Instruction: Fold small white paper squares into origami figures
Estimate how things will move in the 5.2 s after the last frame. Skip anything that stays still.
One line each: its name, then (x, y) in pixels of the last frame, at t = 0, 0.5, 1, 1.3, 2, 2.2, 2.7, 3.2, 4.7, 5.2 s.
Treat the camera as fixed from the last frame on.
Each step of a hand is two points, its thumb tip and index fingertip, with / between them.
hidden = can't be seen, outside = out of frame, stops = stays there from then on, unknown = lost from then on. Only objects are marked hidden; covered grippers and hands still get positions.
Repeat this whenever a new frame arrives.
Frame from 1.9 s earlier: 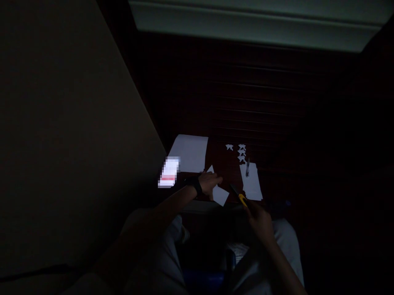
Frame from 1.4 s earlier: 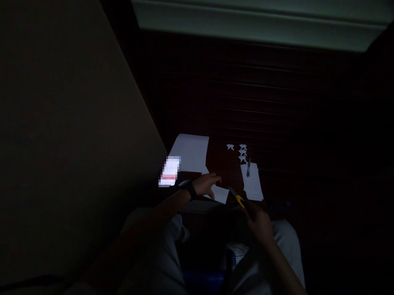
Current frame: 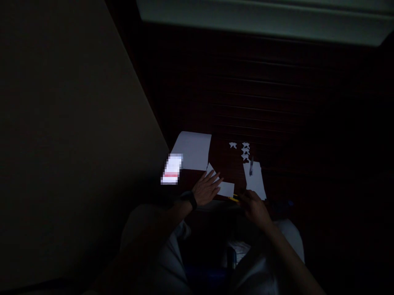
yellow utility knife: (234, 198) (231, 200) (229, 201) (226, 199) (226, 199) (227, 199) (224, 200) (229, 200) (225, 202) (221, 201)
right hand: (241, 203)/(237, 194) (240, 206)/(234, 195) (240, 208)/(234, 198) (237, 207)/(232, 199) (238, 208)/(231, 199) (238, 206)/(232, 198) (233, 208)/(229, 198) (239, 207)/(234, 198) (237, 210)/(229, 199) (235, 210)/(227, 199)

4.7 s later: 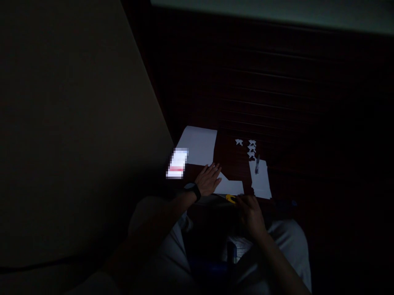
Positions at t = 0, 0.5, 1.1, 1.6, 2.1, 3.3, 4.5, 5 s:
folded white paper square: (223, 183) (223, 183) (223, 183) (223, 183) (223, 183) (216, 176) (222, 176) (222, 176)
yellow utility knife: (230, 198) (226, 197) (224, 197) (222, 199) (247, 196) (263, 181) (264, 168) (262, 169)
white paper strip: hidden hidden hidden hidden hidden (225, 188) (234, 170) (251, 176)
right hand: (241, 207)/(234, 196) (240, 207)/(232, 195) (235, 205)/(229, 194) (234, 208)/(226, 196) (254, 207)/(254, 194) (240, 198)/(235, 189) (261, 179)/(267, 177) (262, 177)/(266, 172)

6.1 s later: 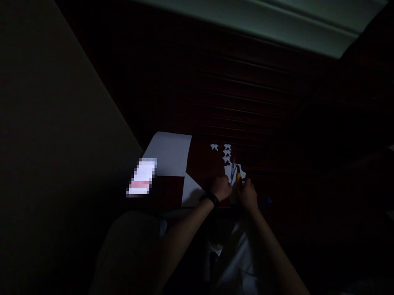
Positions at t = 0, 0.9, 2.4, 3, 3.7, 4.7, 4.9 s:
folded white paper square: (191, 192) (191, 192) (192, 159) (188, 144) (191, 139) (194, 144) (193, 144)
left hand: (230, 183)/(231, 185) (233, 175)/(229, 172) (184, 162)/(187, 164) (182, 149)/(184, 152) (183, 144)/(184, 148) (190, 147)/(194, 151) (189, 147)/(194, 149)
right hand: (239, 184)/(243, 182) (236, 183)/(239, 183) (203, 173)/(204, 174) (205, 156)/(208, 148) (208, 154)/(210, 152) (194, 161)/(200, 144) (194, 161)/(200, 144)

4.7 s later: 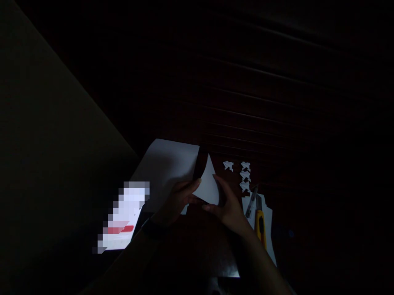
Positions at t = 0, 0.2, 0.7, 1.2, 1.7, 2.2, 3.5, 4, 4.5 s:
folded white paper square: (207, 184) (207, 185) (211, 186) (218, 189) (217, 188) (215, 200) (208, 200) (215, 195) (219, 197)
left hand: (200, 183)/(205, 187) (199, 184)/(206, 184) (206, 191)/(204, 198) (198, 184)/(196, 190) (193, 179)/(193, 172) (185, 195)/(195, 188) (207, 192)/(207, 190) (209, 188)/(206, 186) (210, 189)/(207, 178)
right hand: (206, 208)/(216, 176) (207, 211)/(217, 176) (214, 202)/(219, 175) (234, 183)/(230, 182) (236, 189)/(241, 169) (243, 210)/(236, 195) (235, 192)/(237, 194) (217, 191)/(221, 181) (221, 190)/(225, 179)

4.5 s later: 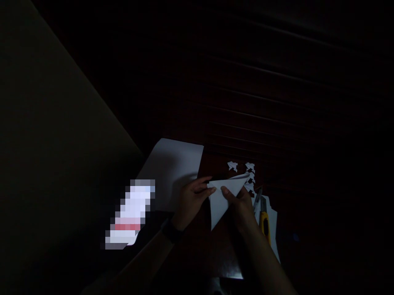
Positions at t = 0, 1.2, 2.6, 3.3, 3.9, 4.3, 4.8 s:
folded white paper square: (223, 197) (230, 193) stops
left hand: (215, 189)/(212, 178) (216, 191)/(216, 183) stops
right hand: (226, 190)/(229, 179) (229, 188)/(240, 174) (227, 189)/(235, 178) stops

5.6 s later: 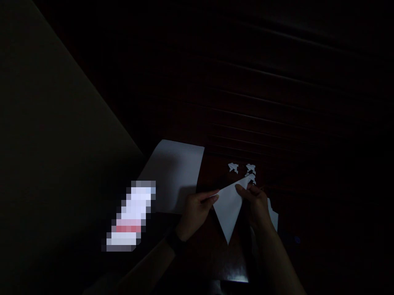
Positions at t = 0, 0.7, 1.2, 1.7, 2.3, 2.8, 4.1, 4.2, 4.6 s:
right hand: (240, 187)/(241, 189) (249, 184)/(250, 189) (250, 185)/(251, 187) (251, 185)/(253, 186) (255, 185)/(257, 189) (244, 187)/(250, 197) (249, 185)/(250, 189) unknown

